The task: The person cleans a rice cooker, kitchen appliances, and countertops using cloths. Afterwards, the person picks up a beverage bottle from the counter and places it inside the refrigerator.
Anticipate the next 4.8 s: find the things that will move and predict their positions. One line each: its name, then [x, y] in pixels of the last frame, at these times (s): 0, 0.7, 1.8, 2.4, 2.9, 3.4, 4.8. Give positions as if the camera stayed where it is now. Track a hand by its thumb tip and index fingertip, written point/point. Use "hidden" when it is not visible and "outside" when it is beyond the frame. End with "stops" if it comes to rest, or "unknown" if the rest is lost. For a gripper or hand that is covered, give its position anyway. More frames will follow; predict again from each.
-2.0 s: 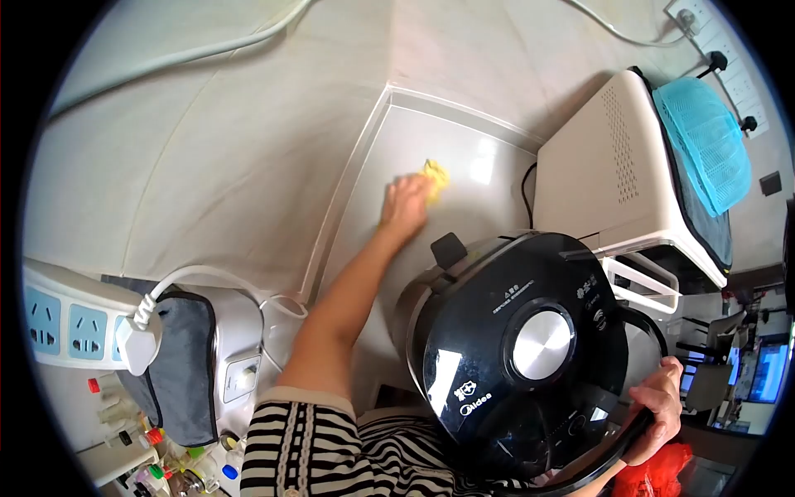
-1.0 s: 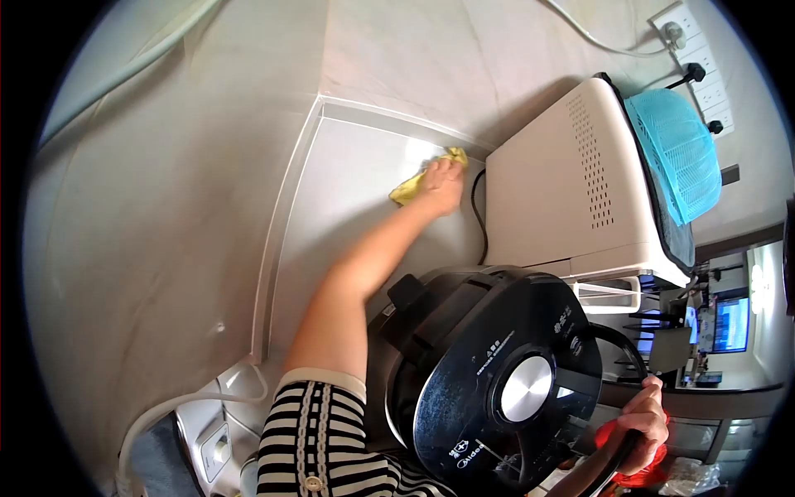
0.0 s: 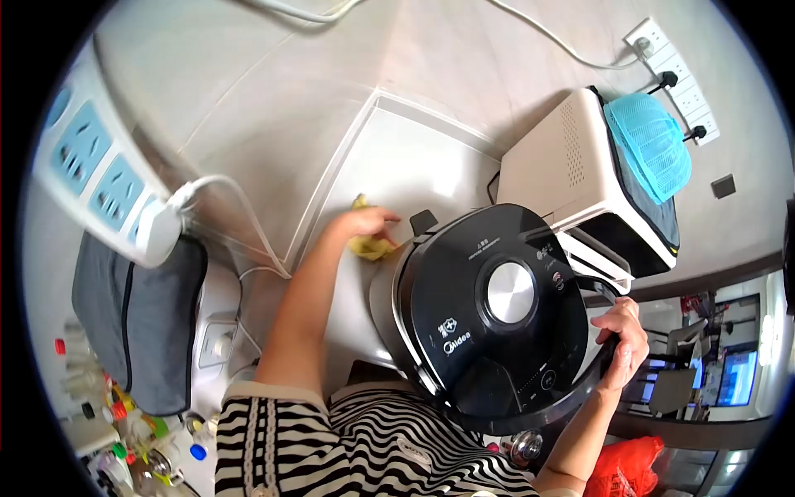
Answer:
black rice cooker: [484, 311] [475, 295] [429, 187] [432, 166] [429, 166] [432, 165] [425, 158]
yellow cloth: [368, 241] [350, 292] stops
left hand: [382, 240]/[396, 223] [357, 290]/[363, 294] [338, 132]/[363, 137] [360, 121]/[378, 128] [360, 112]/[380, 124] [357, 109]/[372, 121] outside
right hand: [624, 343]/[597, 323] [575, 364]/[600, 323] [490, 94]/[537, 96] [476, 63]/[514, 71] [466, 57]/[497, 69] [519, 136]/[540, 137] [463, 281]/[510, 253]

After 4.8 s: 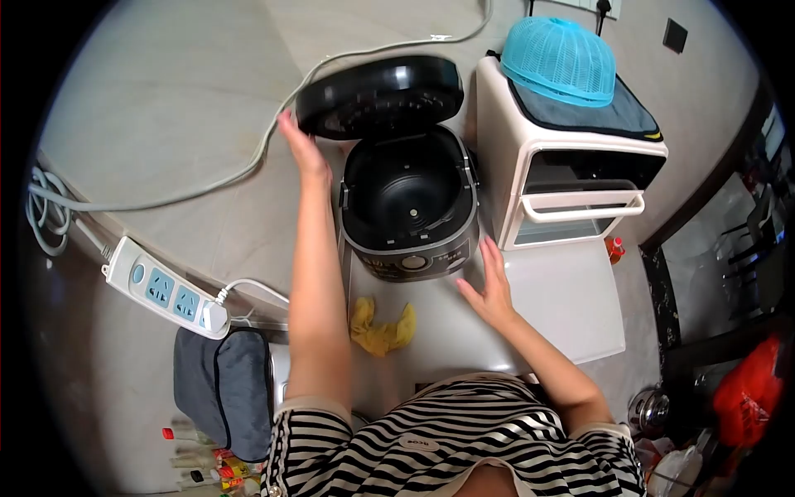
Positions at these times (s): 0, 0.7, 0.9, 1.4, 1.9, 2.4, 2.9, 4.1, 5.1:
yellow cloth: [380, 332] [380, 332] [380, 332] [389, 336] [376, 314] [505, 263] [411, 101] [389, 100] [401, 100]
left hand: [279, 119]/[287, 105] [313, 56]/[290, 66] [314, 57]/[293, 70] [414, 329]/[393, 311] [397, 329]/[375, 312] [507, 260]/[504, 236] [365, 111]/[316, 116] [367, 103]/[317, 106] [365, 103]/[326, 107]
right hand: [458, 283]/[485, 241] [508, 312]/[513, 296] [508, 312]/[514, 296] [512, 312]/[516, 298] [527, 320]/[526, 310] [511, 246]/[503, 224] [413, 109]/[405, 94] [384, 107]/[376, 96] [392, 105]/[392, 96]

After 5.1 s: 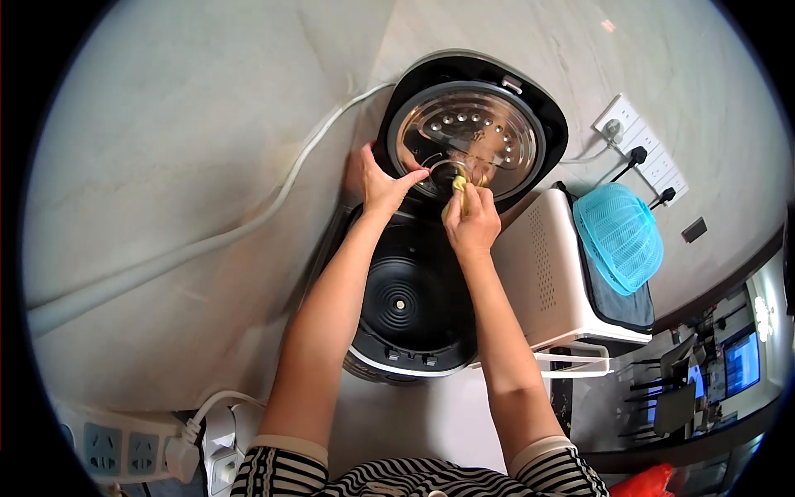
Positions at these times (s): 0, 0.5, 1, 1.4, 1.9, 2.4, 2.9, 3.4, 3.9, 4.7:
yellow cloth: [460, 186] [452, 182] [429, 189] [449, 188] [443, 193] [444, 200] [449, 212] [437, 171] [442, 253] [416, 188]
left hand: [428, 171]/[375, 141] [428, 170]/[374, 142] [427, 171]/[375, 143] [422, 172]/[374, 141] [423, 173]/[373, 142] [422, 173]/[373, 141] [421, 173]/[373, 142] [421, 172]/[372, 142] [416, 164]/[371, 144] [413, 178]/[411, 170]
right hand: [457, 193]/[464, 185] [452, 190]/[458, 180] [432, 205]/[433, 191] [448, 203]/[455, 185] [442, 209]/[446, 192] [445, 215]/[449, 193] [453, 203]/[463, 198] [434, 185]/[443, 174] [449, 220]/[454, 221] [463, 206]/[481, 192]

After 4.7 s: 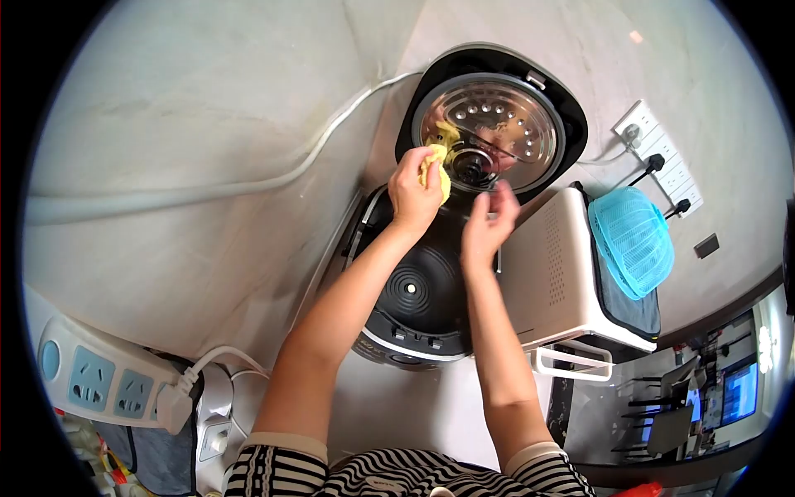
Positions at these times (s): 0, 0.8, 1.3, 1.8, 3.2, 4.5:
yellow cloth: [437, 171] [455, 208] [454, 207] [476, 222] [468, 244] [551, 454]
left hand: [435, 162]/[434, 154] [454, 176]/[455, 165] [445, 173]/[446, 168] [466, 186]/[466, 181] [489, 234]/[481, 223] [545, 461]/[550, 450]
right hand: [481, 194]/[500, 183] [545, 83]/[560, 78] [546, 84]/[559, 79] [544, 85]/[560, 78] [555, 441]/[555, 439] outside

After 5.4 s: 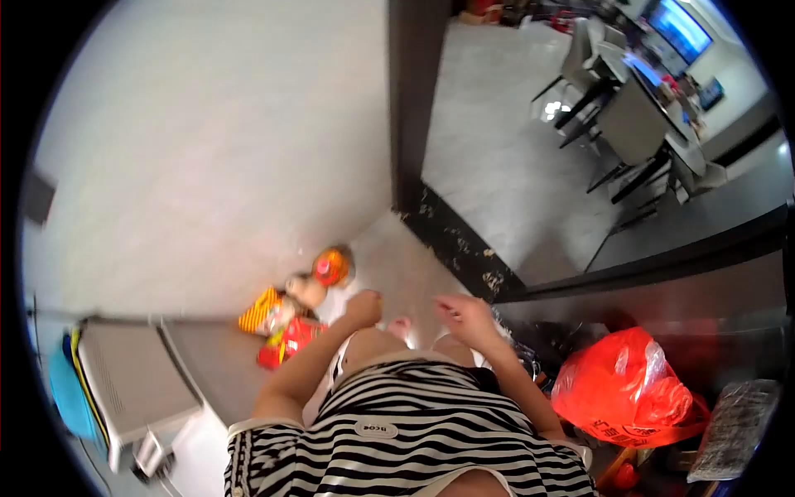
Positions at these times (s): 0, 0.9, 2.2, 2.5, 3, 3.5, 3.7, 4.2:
yellow cloth: hidden hidden outside [558, 29] [590, 40] [589, 27] [588, 23] [586, 13]
left hand: [380, 313]/[378, 302] [517, 106]/[515, 108] outside outside outside outside outside outside
right hand: [438, 311]/[434, 298] [521, 52]/[518, 57] outside [554, 25]/[557, 29] [588, 38]/[588, 39] [590, 28]/[590, 30] [594, 27]/[594, 28] [584, 11]/[585, 13]

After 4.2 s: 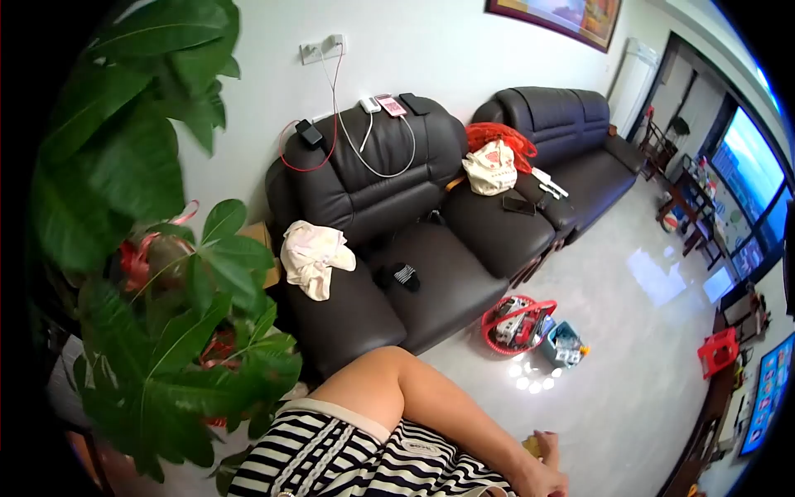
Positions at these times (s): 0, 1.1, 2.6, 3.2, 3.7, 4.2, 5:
yellow cloth: [533, 446] [504, 246] hidden hidden hidden hidden hidden
left hand: outside [543, 143]/[542, 148] [521, 409]/[505, 422] outside unknown
right hand: [533, 431]/[531, 436] [493, 247]/[500, 247] [391, 407]/[389, 396] outside [219, 496]/[216, 483] outside/[166, 493] unknown

